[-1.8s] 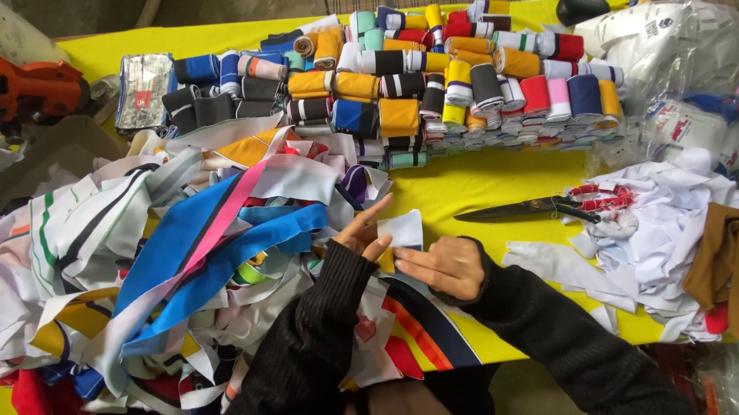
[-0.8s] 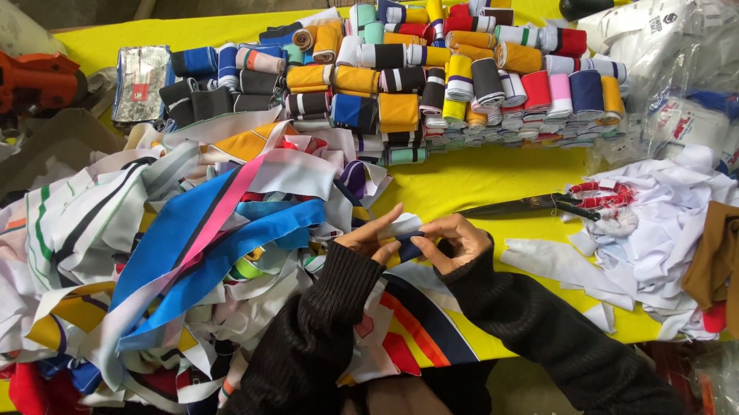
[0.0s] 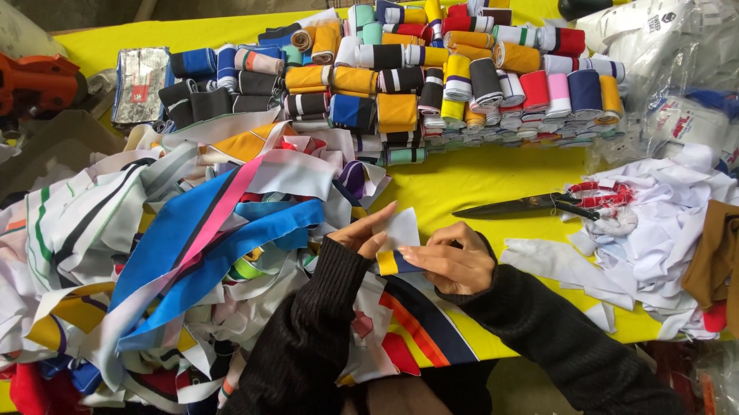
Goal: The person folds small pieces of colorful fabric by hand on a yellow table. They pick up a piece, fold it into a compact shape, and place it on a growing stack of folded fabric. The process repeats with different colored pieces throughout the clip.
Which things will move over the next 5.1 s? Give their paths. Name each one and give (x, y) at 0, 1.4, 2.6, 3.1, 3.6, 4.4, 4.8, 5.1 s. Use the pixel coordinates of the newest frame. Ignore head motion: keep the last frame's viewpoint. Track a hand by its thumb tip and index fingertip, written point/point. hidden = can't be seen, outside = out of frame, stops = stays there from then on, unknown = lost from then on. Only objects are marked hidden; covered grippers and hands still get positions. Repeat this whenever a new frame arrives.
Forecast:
navy, yellow and white fabric strip: (398, 246) (398, 242) (396, 227) (400, 230) (398, 234) (397, 232) stops
right hand: (422, 271)/(403, 262) (419, 264)/(402, 259) (386, 267)/(421, 197) (418, 245)/(401, 246) (411, 258)/(397, 252) (418, 235)/(404, 228) (408, 226)/(403, 221) (405, 222)/(407, 215)

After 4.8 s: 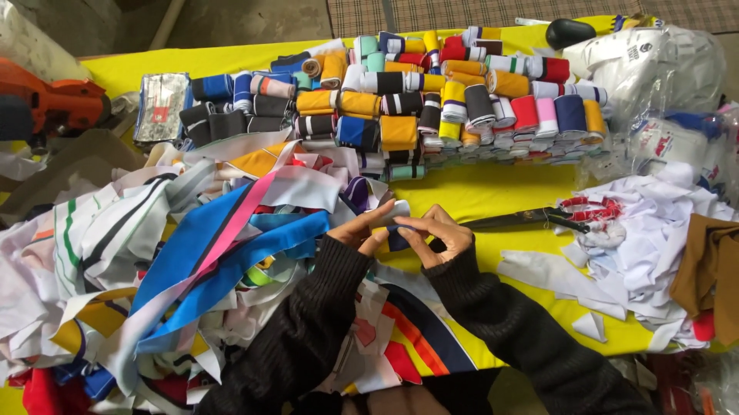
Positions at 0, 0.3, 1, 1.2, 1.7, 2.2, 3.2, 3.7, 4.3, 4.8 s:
navy, yellow and white fabric strip: (397, 229) (393, 226) (394, 230) (394, 230) (389, 233) (387, 242) (392, 233) (389, 232) (384, 236) (389, 227)
left hand: (384, 228)/(386, 197) (381, 222)/(387, 195) (382, 224)/(387, 198) (380, 225)/(385, 199) (380, 228)/(380, 199) (374, 225)/(380, 199) (387, 232)/(387, 206) (380, 228)/(379, 198) (366, 217)/(375, 201) (377, 227)/(376, 200)
right hand: (402, 225)/(397, 221) (400, 222)/(401, 215) (400, 223)/(404, 215) (401, 227)/(410, 205) (385, 262)/(391, 223) (407, 255)/(390, 253) (406, 225)/(420, 217) (403, 237)/(391, 237) (401, 238)/(394, 233) (401, 228)/(405, 214)

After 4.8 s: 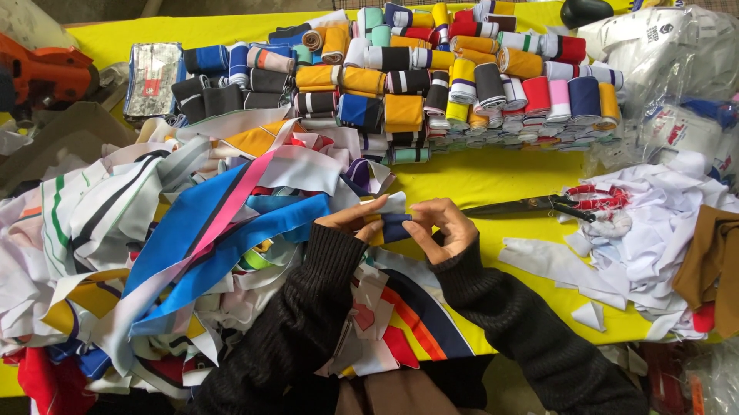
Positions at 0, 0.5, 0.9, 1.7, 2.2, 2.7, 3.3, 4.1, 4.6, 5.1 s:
right hand: (407, 223)/(411, 209) (399, 228)/(394, 209) (397, 236)/(390, 223) (403, 231)/(400, 221) (401, 229)/(413, 204) (398, 229)/(411, 206) (402, 242)/(389, 244) (399, 239)/(424, 188) (381, 257)/(408, 186) (408, 234)/(392, 232)

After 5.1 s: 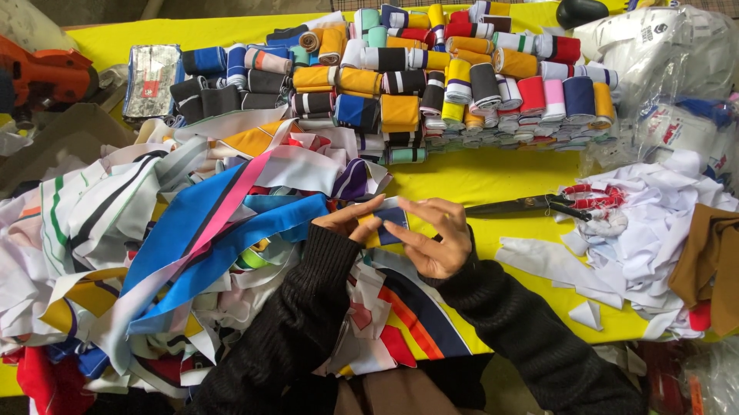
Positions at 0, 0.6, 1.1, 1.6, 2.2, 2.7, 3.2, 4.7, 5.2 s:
left hand: (380, 217)/(381, 192) (374, 221)/(387, 200) (393, 239)/(390, 202) (380, 220)/(380, 195) (377, 220)/(375, 193) (373, 228)/(379, 192) (387, 235)/(384, 200) (368, 221)/(373, 193) (383, 229)/(383, 197)
right hand: (406, 233)/(390, 231) (405, 231)/(399, 221) (408, 217)/(417, 206) (406, 228)/(425, 185) (403, 232)/(391, 229) (407, 232)/(400, 223) (407, 224)/(413, 209) (403, 244)/(385, 237) (408, 219)/(406, 211)

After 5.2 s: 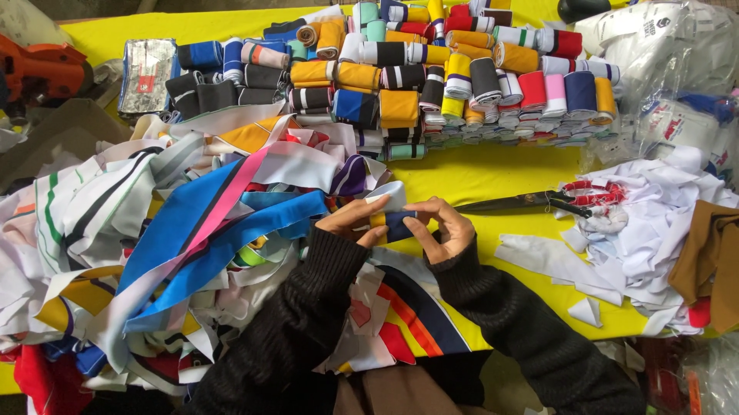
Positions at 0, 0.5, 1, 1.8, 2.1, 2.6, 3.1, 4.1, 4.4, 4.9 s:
left hand: (383, 226)/(383, 194) (377, 222)/(371, 188) (379, 226)/(375, 189) (363, 208)/(382, 189) (396, 237)/(395, 193) (383, 224)/(375, 178) (379, 226)/(374, 179) (394, 232)/(393, 193) (390, 225)/(388, 190) (383, 219)/(375, 180)
right hand: (408, 217)/(406, 208) (372, 258)/(414, 180) (404, 235)/(384, 235) (398, 236)/(386, 224) (404, 223)/(407, 209) (376, 246)/(414, 178) (394, 232)/(381, 233) (399, 224)/(396, 212) (403, 221)/(407, 208) (375, 251)/(404, 186)

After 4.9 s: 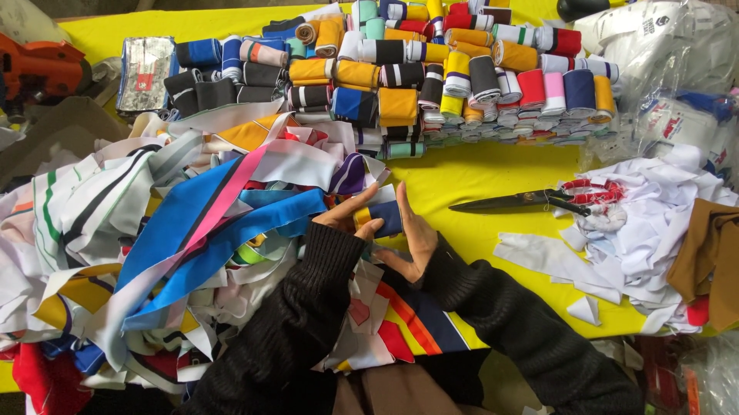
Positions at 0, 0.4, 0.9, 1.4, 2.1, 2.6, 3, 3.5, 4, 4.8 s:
navy, yellow and white fabric strip: (382, 216) (382, 216) (385, 227) (392, 219) (391, 224) (405, 227) (397, 227) (392, 231) (403, 158) (396, 96)
left hand: (383, 218)/(375, 179) (382, 220)/(377, 182) (376, 227)/(382, 183) (393, 234)/(393, 197) (385, 223)/(379, 188) (405, 240)/(403, 219) (389, 229)/(386, 192) (385, 236)/(386, 188) (370, 211)/(356, 179) (376, 214)/(376, 195)
right hand: (375, 251)/(403, 186) (401, 228)/(385, 227) (398, 232)/(388, 224) (405, 219)/(406, 214) (400, 227)/(413, 199) (420, 211)/(421, 197) (397, 236)/(398, 220) (395, 233)/(396, 232) (424, 159)/(430, 150) (392, 106)/(399, 97)

